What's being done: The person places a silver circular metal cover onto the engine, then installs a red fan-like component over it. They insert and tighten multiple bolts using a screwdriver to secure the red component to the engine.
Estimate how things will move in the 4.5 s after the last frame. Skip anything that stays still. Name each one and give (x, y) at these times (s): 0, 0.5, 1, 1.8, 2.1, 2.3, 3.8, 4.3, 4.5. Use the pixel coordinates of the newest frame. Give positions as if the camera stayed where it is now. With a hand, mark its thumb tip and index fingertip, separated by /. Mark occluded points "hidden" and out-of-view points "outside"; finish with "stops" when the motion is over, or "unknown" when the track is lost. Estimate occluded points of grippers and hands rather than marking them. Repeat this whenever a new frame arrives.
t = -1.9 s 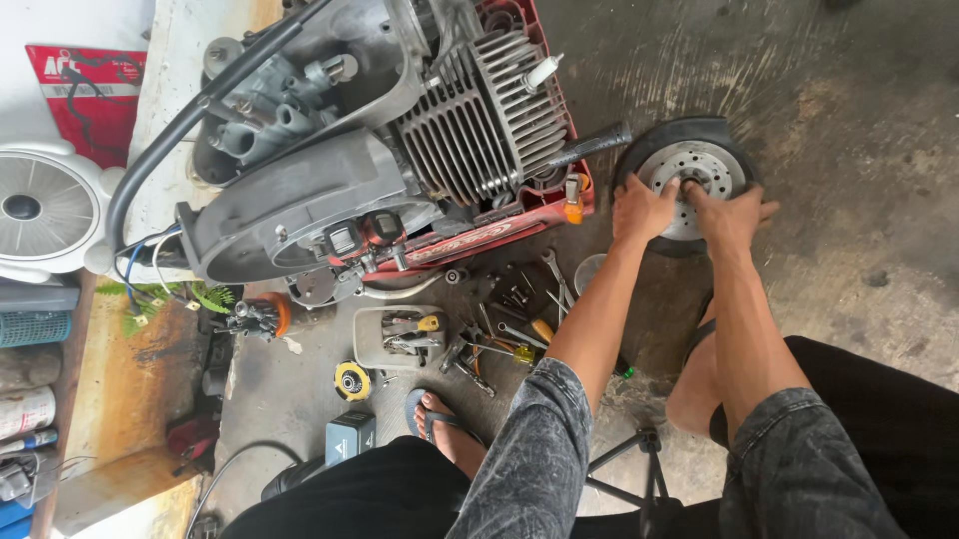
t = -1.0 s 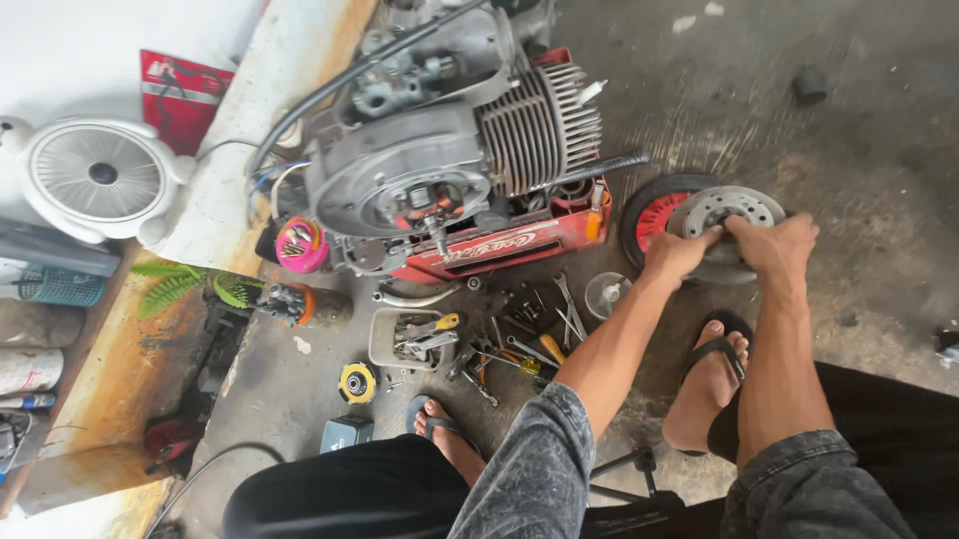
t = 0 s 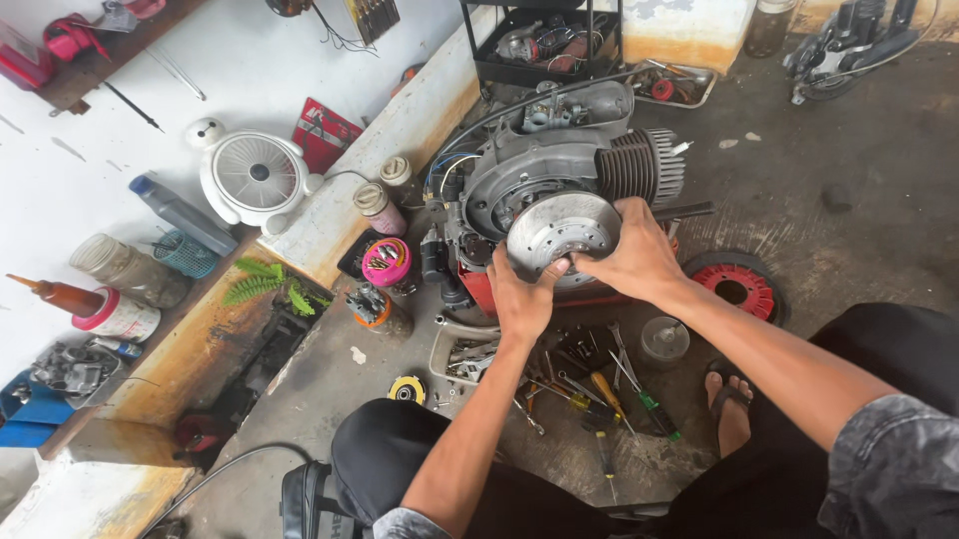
silver circular metal cover: (566, 240) (549, 236) (546, 229) (542, 224) (542, 224) (542, 220) (539, 210) stops
left hand: (565, 258)/(506, 240) (548, 259)/(488, 243) (542, 250)/(488, 234) (538, 241)/(487, 224) (539, 239)/(485, 222) (538, 237)/(484, 221) (512, 228)/(527, 246) (510, 213)/(529, 234) (528, 212)/(509, 238)
right hand: (574, 263)/(615, 212) (560, 254)/(593, 204) (557, 249)/(587, 198) (553, 242)/(582, 191) (553, 242)/(583, 191) (553, 241)/(582, 189) (546, 225)/(571, 193) (548, 226)/(563, 192) (557, 232)/(570, 196)

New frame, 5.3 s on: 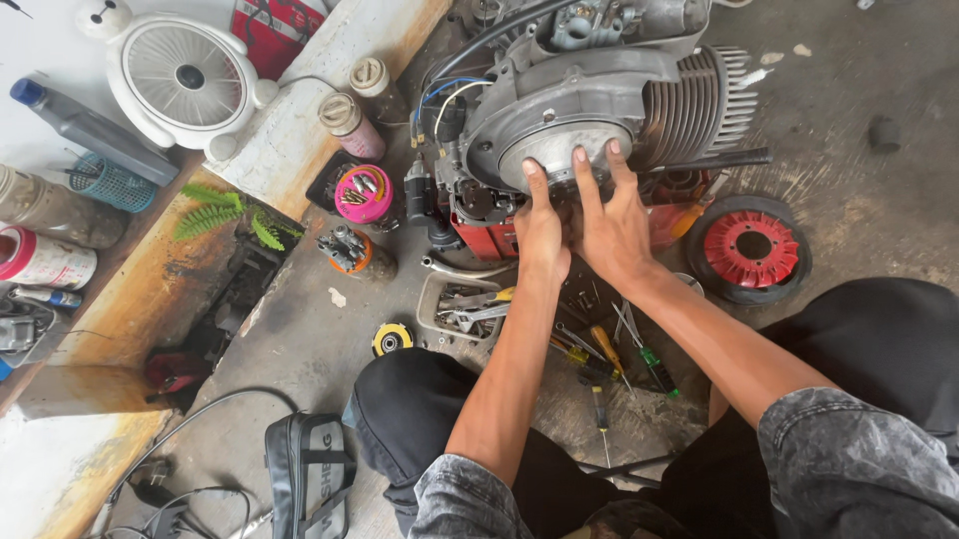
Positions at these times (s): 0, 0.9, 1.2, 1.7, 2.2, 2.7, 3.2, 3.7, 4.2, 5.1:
red finned fan ring: (751, 247) (751, 247) (751, 247) (751, 247) (751, 247) (751, 247) (751, 247) (763, 238) (788, 238) (620, 281)
left hand: (532, 160)/(554, 189) (530, 144)/(561, 178) (558, 142)/(559, 184) (598, 145)/(516, 183) (530, 153)/(548, 182) (711, 223)/(713, 231) (752, 246)/(719, 237) (759, 237)/(715, 218) (770, 242)/(727, 228) (600, 299)/(558, 281)
right hand: (579, 199)/(579, 155) (609, 199)/(609, 140) (605, 225)/(627, 147) (607, 233)/(627, 161) (626, 223)/(625, 152) (877, 154)/(871, 145) (791, 259)/(818, 267) (767, 245)/(801, 258) (803, 245)/(842, 241) (638, 284)/(677, 268)

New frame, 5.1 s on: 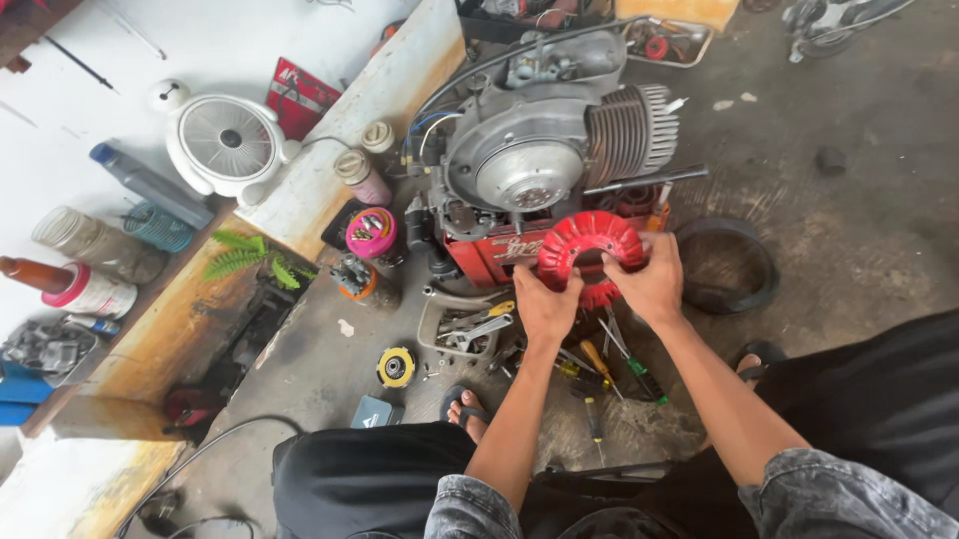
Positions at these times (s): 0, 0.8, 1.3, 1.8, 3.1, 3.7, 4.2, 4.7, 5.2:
red finned fan ring: (590, 259) (524, 176) (520, 162) (520, 162) (519, 162) (521, 163) (525, 178) (494, 253) (497, 249)
left hand: (574, 275)/(535, 265) (503, 198)/(463, 188) (498, 183)/(461, 174) (498, 186)/(462, 177) (500, 173)/(489, 181) (500, 180)/(487, 186) (515, 198)/(484, 196) (479, 268)/(446, 260) (482, 265)/(451, 254)
right hand: (608, 261)/(640, 241) (546, 185)/(576, 155) (547, 170)/(572, 140) (545, 168)/(569, 133) (539, 160)/(553, 133) (550, 162)/(563, 138) (550, 178)/(571, 159) (575, 271)/(572, 266) (560, 279)/(564, 277)

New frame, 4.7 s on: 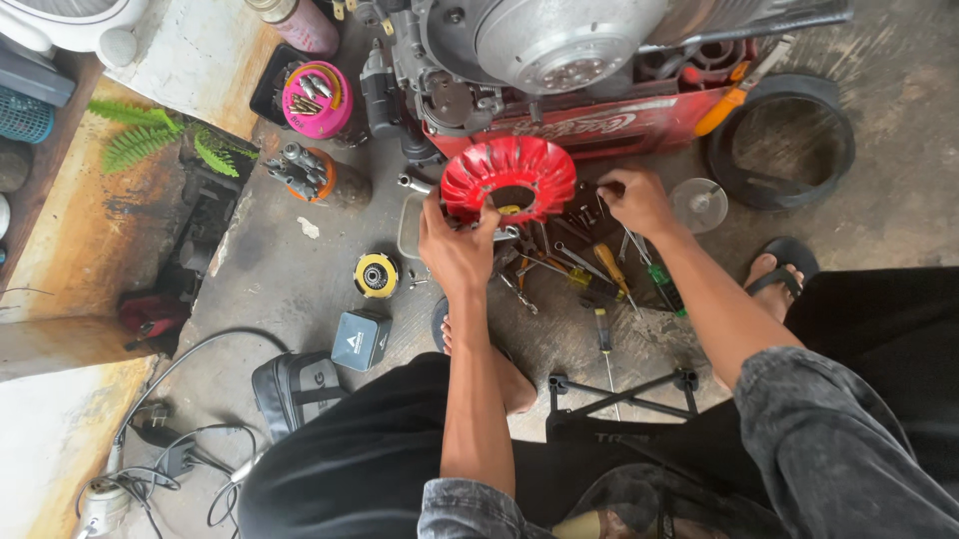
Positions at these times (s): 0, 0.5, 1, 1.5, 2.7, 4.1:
red finned fan ring: (508, 183) (513, 179) (535, 175) (564, 121) (567, 50) (573, 47)
small metal bolt: hidden hidden hidden (712, 98) (617, 81) (616, 66)
left hand: (485, 202)/(439, 190) (491, 198)/(445, 180) (509, 196)/(459, 172) (538, 148)/(469, 132) (542, 93)/(475, 83) (549, 90)/(496, 90)
right hand: (602, 189)/(599, 182) (576, 189)/(580, 185) (602, 179)/(604, 165) (710, 110)/(721, 89) (621, 96)/(627, 69) (621, 77)/(639, 66)

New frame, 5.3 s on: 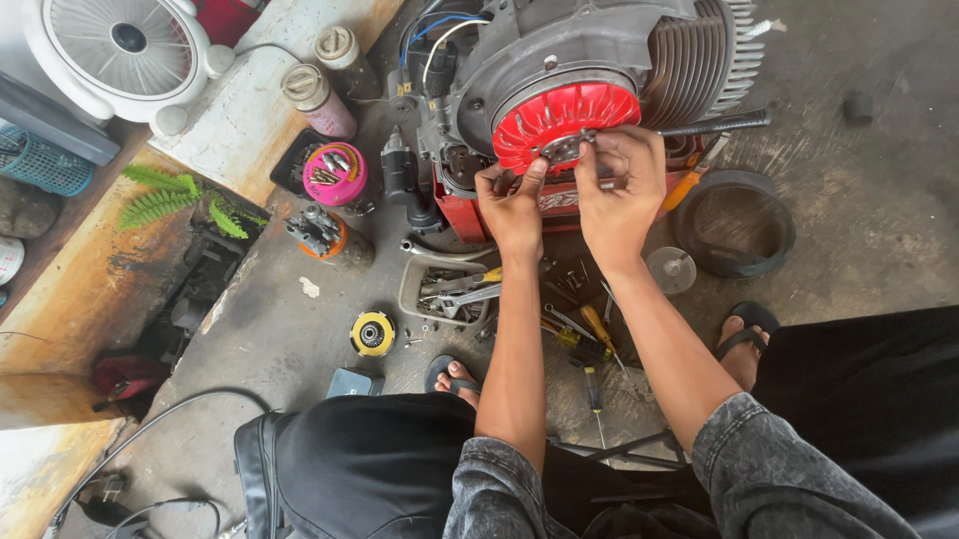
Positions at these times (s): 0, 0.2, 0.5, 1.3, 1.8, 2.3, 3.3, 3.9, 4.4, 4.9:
right hand: (588, 143)/(600, 138) (585, 142)/(596, 138) (584, 141)/(595, 140) (577, 143)/(583, 147) (581, 140)/(572, 155) (583, 139)/(576, 154) (576, 143)/(579, 163) (564, 147)/(578, 169) (577, 142)/(585, 171) (583, 152)/(576, 182)

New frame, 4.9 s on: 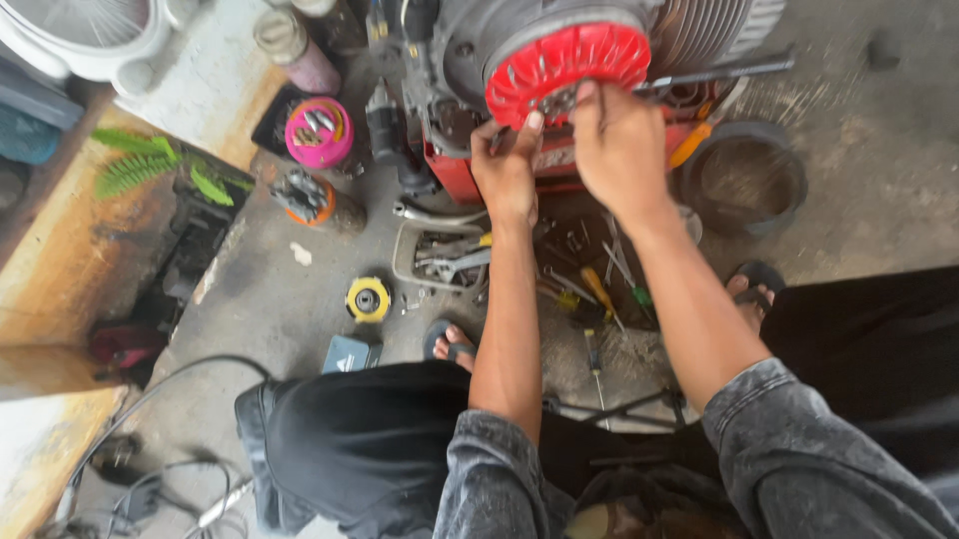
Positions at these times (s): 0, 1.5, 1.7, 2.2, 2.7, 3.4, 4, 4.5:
small metal bolt: hidden (569, 205) (581, 198) (573, 145) (536, 106) (528, 97) (532, 94) (535, 89)
left hand: (534, 118)/(505, 123) (534, 112)/(503, 112) (535, 113)/(507, 114) (540, 103)/(505, 101) (536, 103)/(501, 102) (534, 101)/(505, 99) stops
right hand: (589, 85)/(581, 122) (578, 199)/(575, 202) (587, 192)/(583, 191) (573, 160)/(575, 127) (541, 116)/(546, 103) (526, 106)/(537, 106) (529, 96)/(532, 112) (532, 94)/(530, 114)

